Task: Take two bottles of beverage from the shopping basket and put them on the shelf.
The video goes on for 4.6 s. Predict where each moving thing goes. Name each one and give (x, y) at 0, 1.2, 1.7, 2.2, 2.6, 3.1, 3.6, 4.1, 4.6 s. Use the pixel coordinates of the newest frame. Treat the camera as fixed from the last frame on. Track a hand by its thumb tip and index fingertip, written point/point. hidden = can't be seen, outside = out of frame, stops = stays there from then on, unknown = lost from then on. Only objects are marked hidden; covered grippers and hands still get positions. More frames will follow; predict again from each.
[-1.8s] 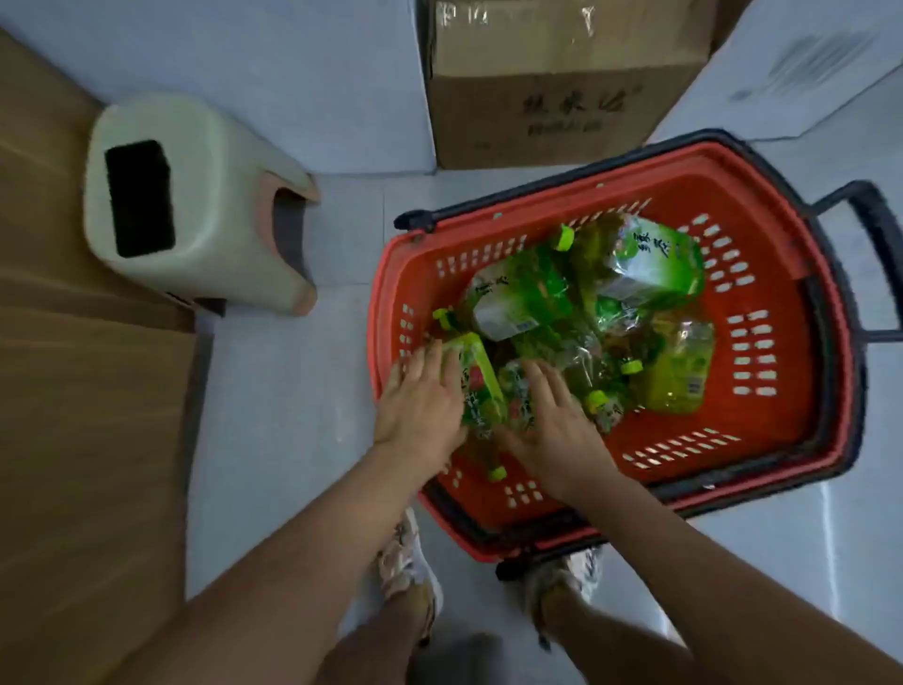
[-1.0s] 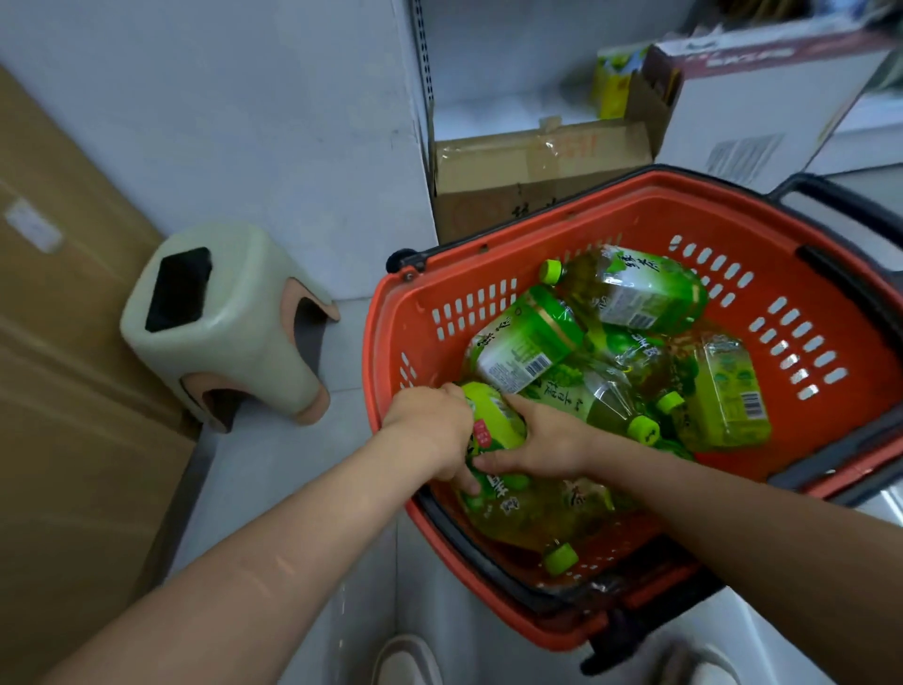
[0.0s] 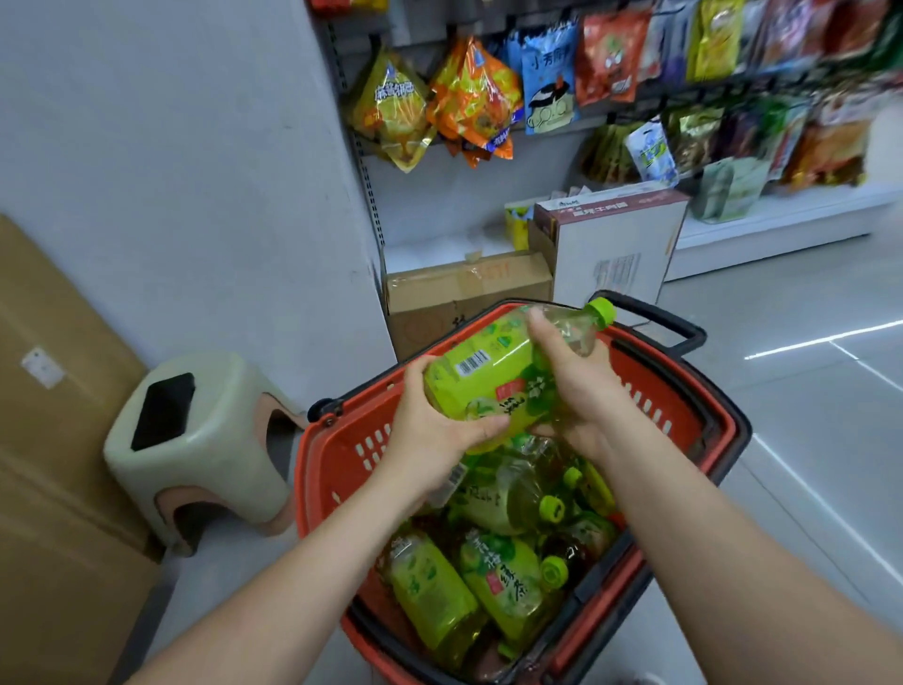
red shopping basket: (515, 494) (515, 494) (515, 494) hidden hidden hidden (475, 466) (478, 488) (285, 658)
large green plum tea bottle: (508, 370) (578, 372) outside hidden hidden hidden hidden hidden hidden
left hand: (509, 427)/(451, 362) (472, 488)/(479, 372) unknown
right hand: (527, 312)/(556, 340) (531, 361)/(582, 280) outside unknown

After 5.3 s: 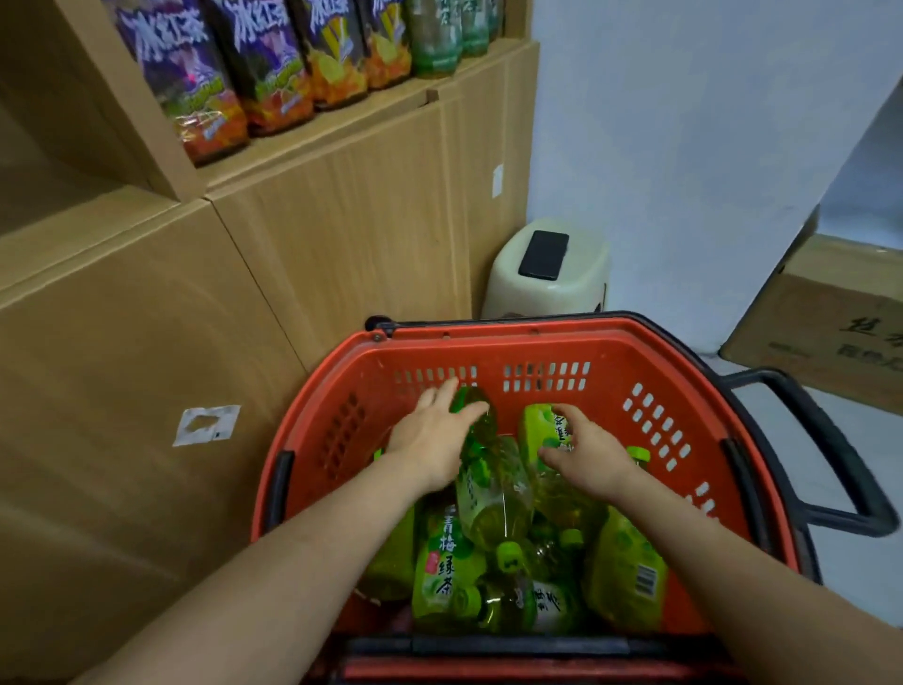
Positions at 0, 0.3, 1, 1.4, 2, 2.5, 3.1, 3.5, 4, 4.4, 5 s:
large green tea bottle with white-green label: (466, 421) (449, 424) (601, 433) (606, 419) (370, 346) hidden outside outside stops
large green grape tea bottle: (494, 494) (494, 494) (494, 494) (504, 491) (80, 313) outside outside outside stops
large green plum tea bottle: (555, 459) (555, 459) (555, 459) (555, 459) (555, 459) (555, 459) (555, 459) (555, 459) (555, 459) (568, 463) (528, 521)
left hand: (450, 453)/(484, 396) (466, 458)/(481, 415) (501, 434)/(474, 406) (529, 481)/(468, 446) (63, 449)/outside outside outside (137, 325)/(180, 287) (591, 473)/(558, 435) (585, 523)/(534, 423) (510, 481)/(493, 442)
right hand: (538, 451)/(553, 402) (525, 454)/(538, 408) (584, 430)/(629, 368) (579, 441)/(610, 346) (385, 398)/(406, 243) outside outside (313, 267)/(275, 226) (651, 465)/(644, 407) (630, 482)/(621, 410) (535, 563)/(505, 442)

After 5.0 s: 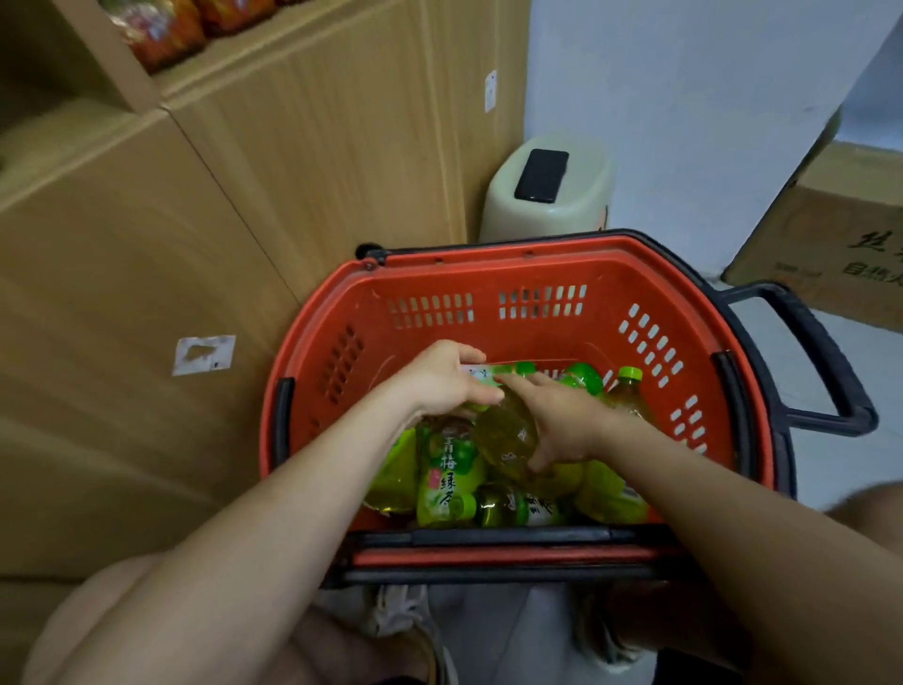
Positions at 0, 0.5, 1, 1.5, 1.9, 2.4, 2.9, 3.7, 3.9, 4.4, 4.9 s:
large green plum tea bottle: (519, 435) (524, 409) (513, 397) outside outside outside hidden outside outside outside hidden
slim green tea bottle: (515, 508) (523, 495) (421, 419) hidden outside outside outside hidden hidden hidden hidden
left hand: (501, 398)/(486, 365) (493, 491)/(485, 474) (410, 337)/(381, 342) unknown
right hand: (526, 472)/(498, 364) (511, 434)/(502, 319) (474, 426)/(493, 259) unknown

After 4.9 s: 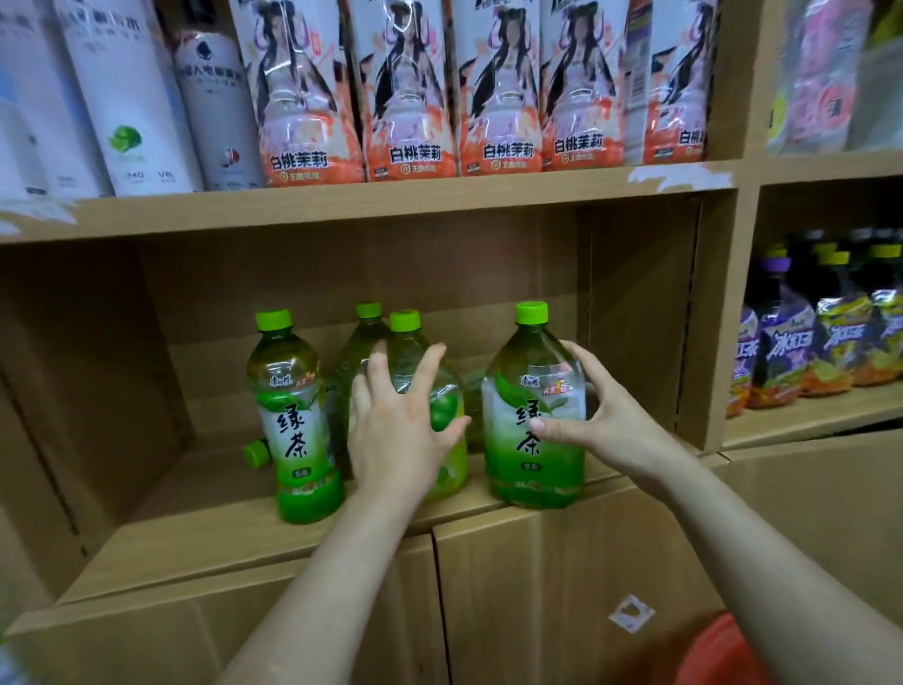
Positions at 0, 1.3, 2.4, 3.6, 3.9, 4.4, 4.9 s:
large green tea bottle with white-green label: (535, 412) (434, 418) (412, 400) (372, 416) (372, 416) (372, 416) (356, 419)
large green grape tea bottle: (450, 420) (450, 420) (450, 420) (518, 389) (502, 393) (494, 389) (494, 389)
large green plum tea bottle: (420, 412) (323, 399) (323, 399) (323, 399) (323, 399) (323, 399) (256, 422)
slim green tea bottle: (293, 421) (214, 391) (602, 373) (597, 360) (591, 361) (583, 370) (583, 370)
left hand: (467, 414)/(437, 343) (255, 423)/(159, 357) (489, 467)/(471, 423) (493, 395)/(527, 337) (499, 395)/(552, 382) (342, 419)/(312, 340) (307, 406)/(233, 356)
right hand: (526, 432)/(545, 345) (427, 421)/(468, 359) (587, 411)/(611, 361) (589, 410)/(621, 376) (582, 412)/(618, 378) (471, 416)/(502, 348) (304, 445)/(374, 340)

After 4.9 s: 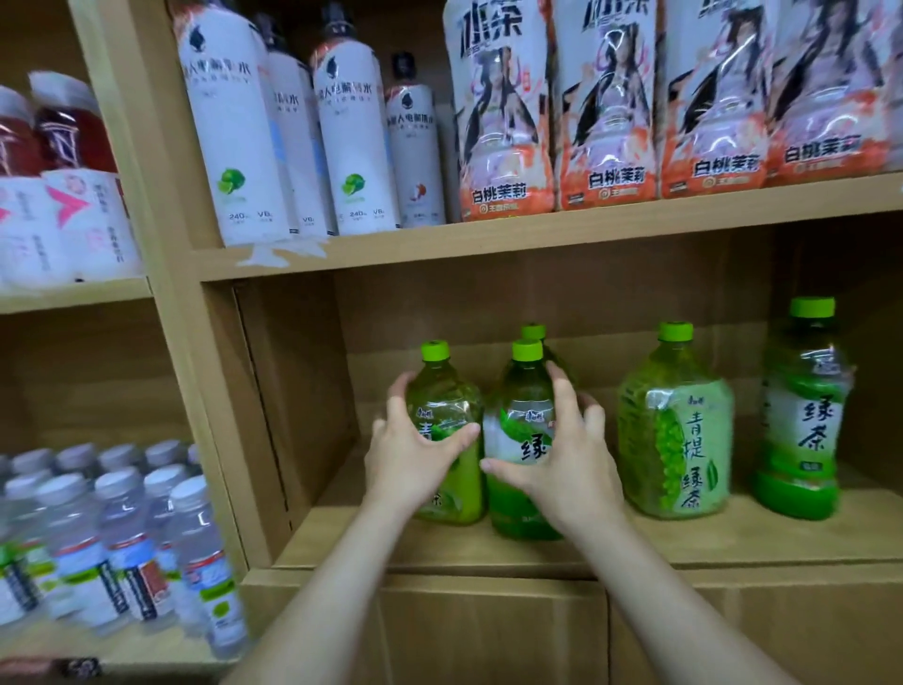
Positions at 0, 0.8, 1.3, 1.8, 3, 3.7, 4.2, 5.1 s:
large green tea bottle with white-green label: hidden (459, 436) (425, 424) (394, 447) (382, 384) stops
large green tea bottle with white-green label: (528, 445) (521, 466) (498, 467) (460, 473) (428, 470) (357, 463) (355, 429) (352, 405)
large green plum tea bottle: (443, 438) (547, 424) stops
left hand: (477, 425)/(414, 371) (405, 441)/(403, 415) (378, 368)/(388, 354) (410, 417)/(402, 341) (430, 508)/(393, 433) (368, 481)/(341, 383) (351, 467)/(349, 397) (389, 462)/(390, 398)
right hand: (477, 464)/(548, 365) (478, 493)/(535, 369) (447, 490)/(523, 381) (434, 514)/(494, 391) (442, 507)/(419, 426) (388, 462)/(395, 412) (379, 426)/(395, 399) (458, 380)/(461, 340)

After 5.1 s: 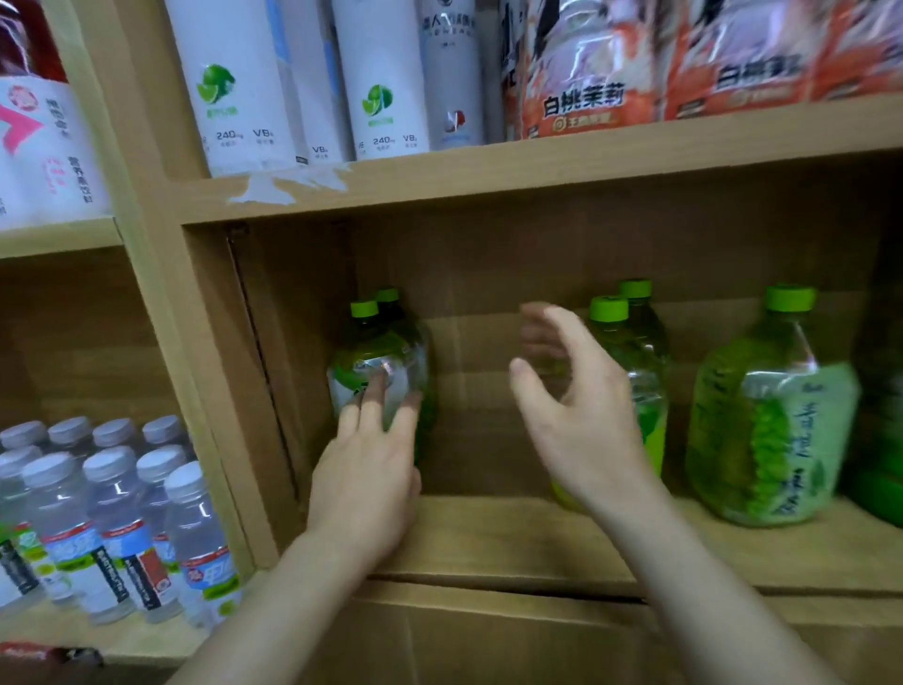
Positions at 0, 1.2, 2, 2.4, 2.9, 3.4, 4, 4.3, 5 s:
large green plum tea bottle: (645, 335) (623, 363) (598, 361) (593, 354) (599, 361) stops
large green tea bottle with white-green label: (374, 381) (366, 400) (366, 400) (366, 400) (366, 400) (366, 400) (366, 400) hidden hidden
large green grape tea bottle: (772, 417) (772, 417) (772, 417) (772, 417) (773, 407) (694, 360) (681, 356) stops
large green plum tea bottle: (621, 403) (529, 371) (523, 362) stops
slim green tea bottle: (882, 459) (882, 459) (882, 459) (882, 459) (882, 459) (882, 459) (882, 459) outside (861, 337)
left hand: (420, 451)/(421, 376) (562, 397)/(486, 329) (528, 402)/(478, 345) (521, 406)/(478, 348) (765, 473)/(755, 369) (613, 412)/(624, 345) (774, 421)/(740, 357) outside/(844, 380) (881, 371)/(834, 366)
right hand: (512, 357)/(517, 306) (586, 375)/(662, 324) (622, 377)/(644, 330) (583, 395)/(616, 312) (726, 412)/(835, 318) (663, 363)/(734, 300) (878, 421)/(851, 364) outside outside

